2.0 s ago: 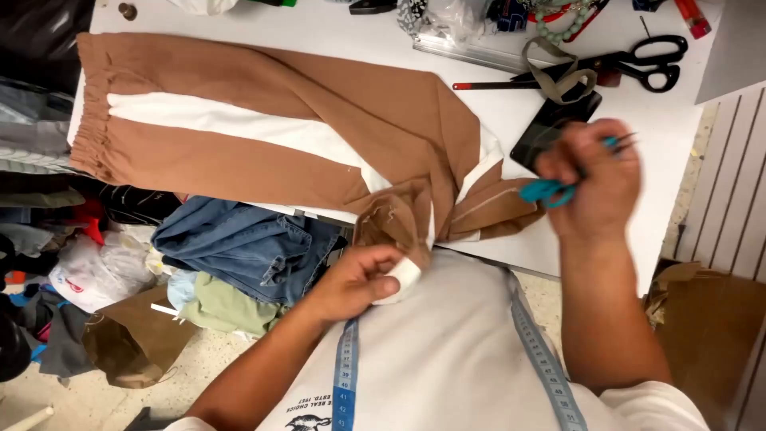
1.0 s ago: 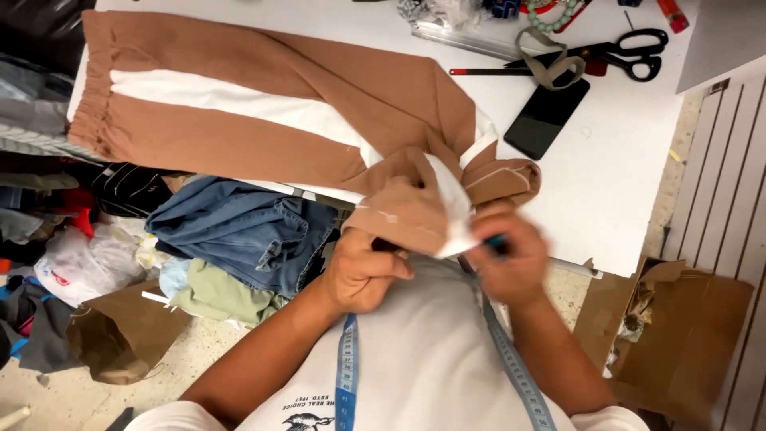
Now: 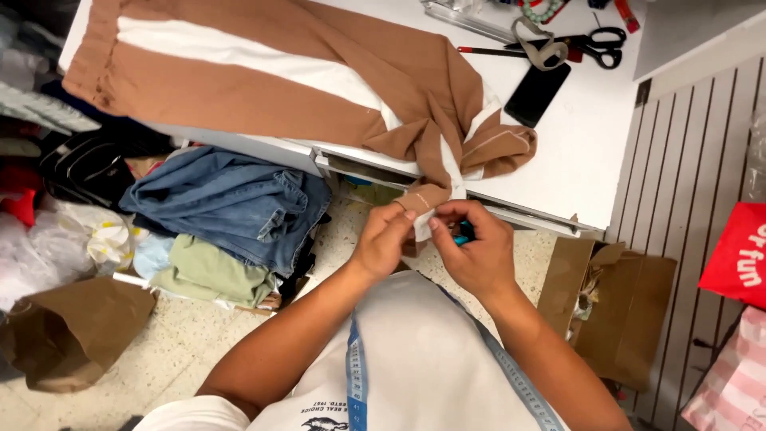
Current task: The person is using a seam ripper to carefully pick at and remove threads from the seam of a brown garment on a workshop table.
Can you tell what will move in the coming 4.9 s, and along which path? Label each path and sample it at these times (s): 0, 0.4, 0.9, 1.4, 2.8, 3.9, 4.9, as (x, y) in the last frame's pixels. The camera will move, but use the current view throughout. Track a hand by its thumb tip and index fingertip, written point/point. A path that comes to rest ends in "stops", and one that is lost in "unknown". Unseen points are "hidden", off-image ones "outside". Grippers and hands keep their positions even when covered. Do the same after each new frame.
brown pants with white stripe: (329, 81) (325, 101) (330, 108) (331, 117) (326, 116) (315, 120) (319, 105)
teal thread snips: (462, 236) (455, 258) (454, 268) (473, 299) (478, 346) (455, 271) (437, 265)
left hand: (417, 209)/(414, 236) (416, 233)/(402, 259) (415, 255)/(400, 278) (414, 266)/(399, 283) (420, 280)/(405, 285) (405, 288)/(395, 290) (412, 251)/(395, 223)
right hand: (432, 220)/(439, 211) (441, 239)/(439, 248) (428, 255)/(432, 253) (437, 290)/(436, 278) (482, 340)/(484, 340) (418, 267)/(420, 246) (416, 255)/(421, 260)

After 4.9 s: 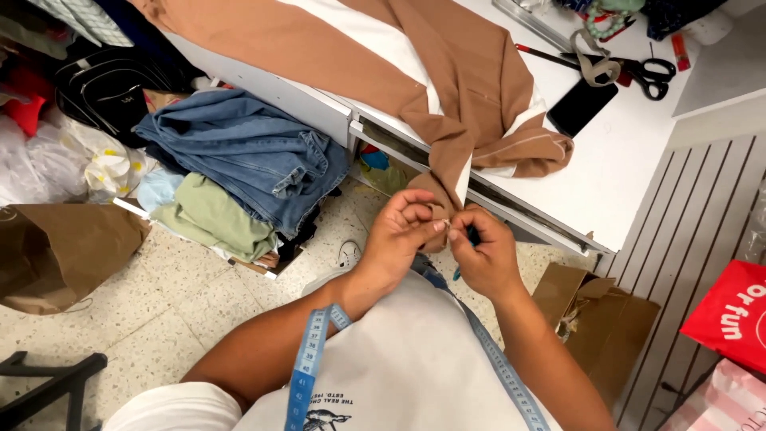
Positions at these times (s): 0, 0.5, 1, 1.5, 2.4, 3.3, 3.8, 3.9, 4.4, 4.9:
brown pants with white stripe: (389, 57) (391, 56) (381, 60) (385, 59) (401, 58) (397, 65) (403, 64) (400, 64) (408, 54) (429, 19)
teal thread snips: (468, 243) (483, 251) (472, 257) (497, 307) (483, 258) (490, 304) (524, 263) (528, 261) (552, 206) (689, 192)
left hand: (445, 225)/(432, 195) (431, 223)/(421, 203) (419, 224)/(408, 215) (418, 214)/(406, 212) (451, 208)/(436, 210) (444, 198)/(430, 198) (440, 208)/(445, 192) (453, 229)/(462, 209) (471, 164)/(482, 165) (514, 101)/(516, 112)
right hand: (449, 230)/(453, 235) (448, 236)/(454, 229) (434, 243)/(448, 249) (471, 296)/(483, 307) (457, 236)/(465, 237) (476, 271)/(480, 285) (549, 236)/(538, 224) (558, 236)/(542, 219) (524, 177)/(529, 159) (752, 227)/outside

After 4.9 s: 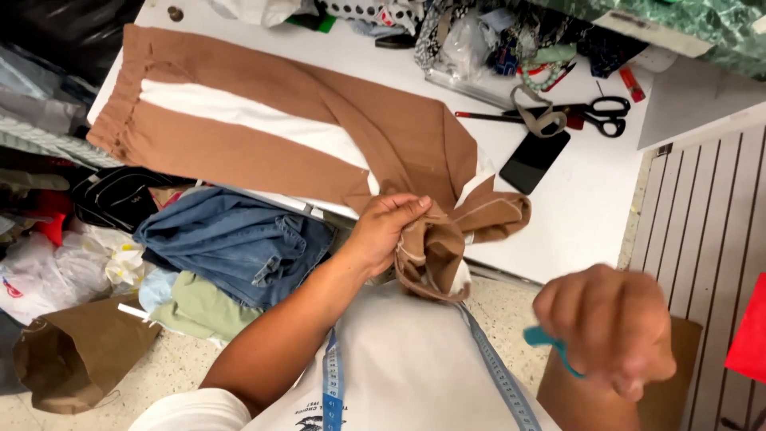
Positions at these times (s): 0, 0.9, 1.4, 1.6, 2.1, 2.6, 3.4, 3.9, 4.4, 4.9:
brown pants with white stripe: (329, 146) (375, 110) (385, 119) (382, 125) (410, 129) (400, 133) (403, 136) (374, 140) (371, 135) (370, 133)
teal thread snips: (553, 341) (556, 183) (544, 211) (556, 235) (543, 216) (598, 203) (626, 212) (561, 223) (501, 234) (579, 215)
left hand: (428, 202)/(434, 211) (499, 190)/(500, 205) (496, 184)/(492, 203) (478, 181)/(479, 197) (487, 156)/(490, 173) (457, 161)/(461, 179) (445, 155)/(442, 175) (415, 170)/(419, 190) (453, 191)/(453, 194) (456, 181)/(451, 186)
right hand: (615, 386)/(623, 377) (520, 175)/(525, 173) (507, 204)/(515, 199) (549, 199)/(552, 206) (508, 201)/(518, 191) (640, 167)/(634, 170) (696, 186)/(672, 193) (472, 216)/(475, 192) (477, 206)/(483, 199) (604, 181)/(597, 193)

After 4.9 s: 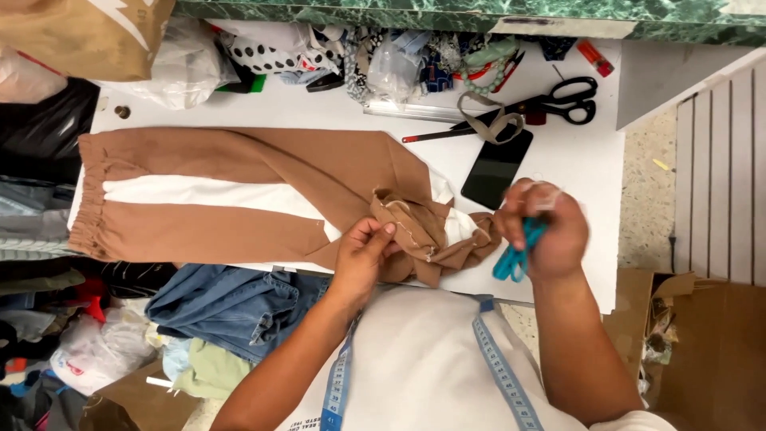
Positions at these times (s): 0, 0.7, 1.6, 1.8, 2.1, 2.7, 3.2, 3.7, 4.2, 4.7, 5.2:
brown pants with white stripe: (287, 200) (281, 199) (273, 202) (274, 201) (273, 200) (274, 200) (269, 195) (267, 196) (270, 196) (264, 205) (266, 203)
teal thread snips: (521, 245) (488, 251) (450, 244) (473, 269) (476, 278) (483, 301) (465, 290) (472, 291) (479, 292) (480, 288) (463, 271)
left hand: (393, 225)/(389, 232) (404, 228)/(406, 233) (414, 241)/(408, 249) (404, 233)/(401, 242) (404, 231)/(403, 236) (401, 233)/(403, 236) (403, 239)/(406, 242) (381, 229)/(391, 224) (279, 186)/(253, 175) (431, 251)/(420, 217) (402, 245)/(407, 234)
right hand: (540, 202)/(536, 218) (448, 247)/(454, 247) (425, 243)/(426, 240) (455, 247)/(457, 259) (430, 242)/(431, 236) (487, 275)/(495, 291) (425, 254)/(432, 255) (406, 254)/(404, 247) (454, 239)/(457, 228) (464, 261)/(461, 250) (433, 265)/(441, 235)

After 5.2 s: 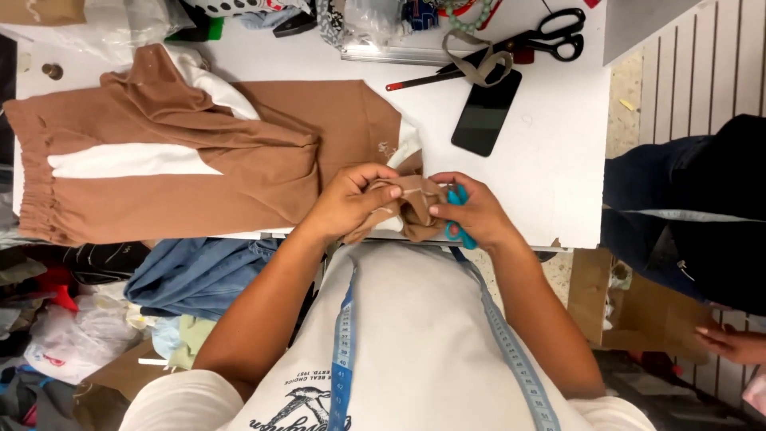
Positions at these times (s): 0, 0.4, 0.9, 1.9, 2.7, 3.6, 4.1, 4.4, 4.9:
brown pants with white stripe: (245, 158) (212, 150) (182, 157) (220, 144) (172, 125) (198, 115) (200, 115) (203, 116) (211, 118)
teal thread snips: (457, 215) (444, 184) (376, 230) (525, 201) (376, 217) (389, 206) (388, 194) (391, 192) (478, 191)
left hand: (398, 193)/(402, 181) (303, 154)/(296, 148) (356, 187)/(359, 203) (394, 172)/(405, 161) (336, 164)/(361, 183) (345, 154)/(369, 195) (352, 149)/(374, 185) (353, 140)/(368, 190) (346, 136)/(373, 128)
right hand: (428, 212)/(433, 182) (435, 166)/(436, 175) (372, 206)/(361, 217) (497, 148)/(507, 184) (381, 208)/(365, 197) (397, 190)/(381, 204) (392, 184)/(382, 192) (399, 177)/(387, 197) (544, 167)/(478, 187)

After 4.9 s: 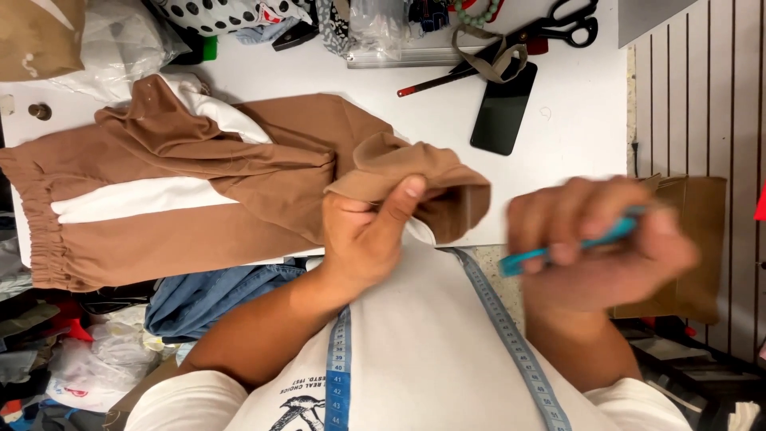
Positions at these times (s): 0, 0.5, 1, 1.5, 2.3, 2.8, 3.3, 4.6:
teal thread snips: (577, 241) (465, 242) (463, 237) (472, 231) (471, 241) (472, 237) (491, 212) (466, 248)
left hand: (411, 183)/(432, 167) (432, 222)/(442, 243) (430, 219)/(445, 234) (442, 220)/(449, 231) (442, 216)/(444, 257) (441, 212)/(462, 238) (437, 213)/(449, 220) (424, 232)/(439, 236)
right hand: (650, 211)/(584, 241) (461, 239)/(452, 238) (459, 232)/(456, 233) (466, 223)/(466, 224) (470, 236)/(462, 236) (473, 227)/(465, 229) (472, 208)/(466, 204) (464, 238)/(459, 231)

